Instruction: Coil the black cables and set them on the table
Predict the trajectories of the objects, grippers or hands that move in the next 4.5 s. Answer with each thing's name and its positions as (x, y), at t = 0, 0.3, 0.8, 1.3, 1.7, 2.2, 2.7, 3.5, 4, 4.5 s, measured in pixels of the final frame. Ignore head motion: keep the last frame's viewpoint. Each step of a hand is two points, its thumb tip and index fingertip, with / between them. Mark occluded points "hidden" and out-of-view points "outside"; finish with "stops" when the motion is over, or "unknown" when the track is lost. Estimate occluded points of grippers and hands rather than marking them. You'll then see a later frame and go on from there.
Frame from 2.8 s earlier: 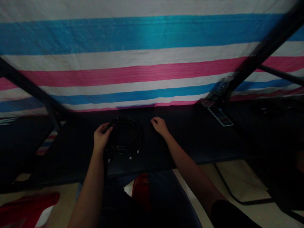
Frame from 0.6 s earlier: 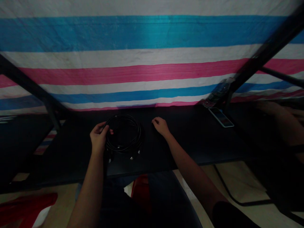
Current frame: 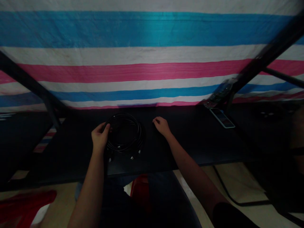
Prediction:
black cable: (124, 132) (124, 132) (124, 132) (123, 132) (122, 132) (124, 133) (124, 133) (116, 130) stops
left hand: (110, 125)/(108, 124) (110, 125)/(107, 123) (110, 125)/(107, 123) (107, 125)/(105, 124) (102, 127)/(103, 128) (111, 126)/(109, 126) (114, 127)/(111, 124) (101, 126)/(100, 140) (104, 127)/(108, 131) (102, 126)/(99, 124)
right hand: (154, 120)/(152, 123) (154, 120)/(153, 123) (154, 120)/(152, 123) (153, 120)/(152, 123) (137, 132)/(140, 135) (138, 130)/(140, 135) (136, 134)/(136, 134) (141, 133)/(133, 131) (139, 135)/(136, 136) (140, 132)/(138, 133)

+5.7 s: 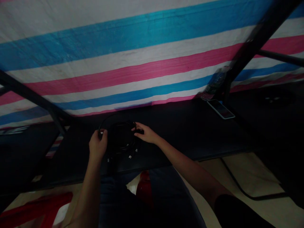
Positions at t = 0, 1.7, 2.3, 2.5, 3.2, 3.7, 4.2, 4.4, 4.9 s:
black cable: (119, 131) (119, 131) (139, 176) (140, 190) (155, 189) (157, 185) (164, 182) (168, 182) (164, 172)
left hand: (106, 131)/(106, 132) (96, 131)/(101, 135) (121, 178)/(123, 173) (122, 190)/(121, 197) (145, 197)/(149, 203) (130, 198)/(138, 194) (144, 192)/(153, 190) (161, 190)/(171, 192) (133, 184)/(140, 179)
right hand: (135, 134)/(132, 122) (138, 128)/(137, 132) (157, 156)/(163, 168) (161, 168)/(171, 177) (179, 181)/(184, 188) (183, 174)/(192, 180) (181, 169)/(193, 177) (173, 176)/(182, 185) (191, 153)/(202, 162)

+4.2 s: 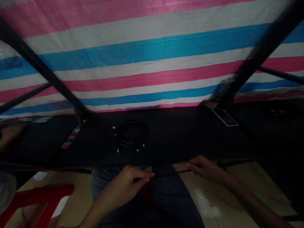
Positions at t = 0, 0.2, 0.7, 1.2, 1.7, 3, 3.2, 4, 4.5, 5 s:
black cable: (166, 174) (170, 173) (167, 164) (166, 168) (166, 164) (168, 164) (165, 164) (163, 164) (162, 169) (160, 173)
left hand: (149, 177)/(156, 178) (164, 176)/(173, 180) (141, 167)/(147, 165) (160, 174)/(163, 177) (144, 167)/(149, 167) (152, 162)/(155, 163) (151, 161)/(154, 164) (148, 168)/(153, 169) (153, 174)/(159, 174) (158, 178)/(162, 183)
right hand: (183, 166)/(194, 175) (175, 170)/(183, 180) (192, 152)/(203, 161) (170, 162)/(181, 171) (185, 149)/(196, 159) (184, 156)/(197, 168) (182, 159)/(192, 171) (178, 155)/(188, 164) (168, 163)/(175, 174) (161, 171)/(165, 182)

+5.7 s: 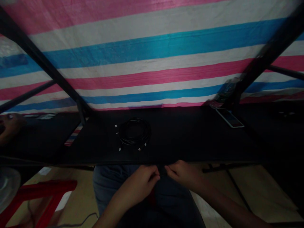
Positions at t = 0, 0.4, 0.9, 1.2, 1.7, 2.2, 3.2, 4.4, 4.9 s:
black cable: (162, 174) (163, 173) (162, 165) (163, 170) (161, 166) (161, 163) (161, 183) (143, 155) (141, 147)
left hand: (157, 176)/(159, 180) (158, 175)/(159, 179) (151, 169)/(152, 175) (160, 173)/(161, 179) (151, 174)/(152, 182) (145, 167)/(147, 175) (153, 188)/(152, 199) (88, 147)/(87, 157) (71, 153)/(70, 165)
right hand: (166, 166)/(170, 177) (164, 166)/(168, 178) (170, 156)/(175, 169) (163, 162)/(169, 175) (170, 160)/(176, 172) (173, 153)/(178, 163) (166, 171)/(174, 179) (197, 147)/(204, 159) (207, 145)/(208, 150)

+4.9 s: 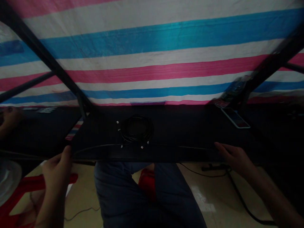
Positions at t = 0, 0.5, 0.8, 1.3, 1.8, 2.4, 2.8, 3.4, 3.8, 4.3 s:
black cable: (145, 145) (152, 105) (148, 159) (139, 185) (160, 166) (156, 171) (164, 174) (152, 164) (116, 137) (143, 143)
left hand: (72, 149)/(72, 161) (125, 146)/(128, 155) (147, 163)/(150, 162) (168, 187)/(173, 182) (185, 219)/(198, 221) (136, 150)/(132, 166) (144, 156)/(147, 167) (125, 151)/(123, 161) (87, 149)/(89, 159) (117, 153)/(121, 167)
right hand: (213, 145)/(213, 150) (188, 152)/(185, 160) (162, 164)/(161, 178) (158, 160)/(159, 169) (168, 150)/(163, 153) (172, 170)/(178, 178) (173, 157)/(178, 169) (181, 163)/(187, 168) (193, 163)/(200, 173) (157, 188)/(148, 193)

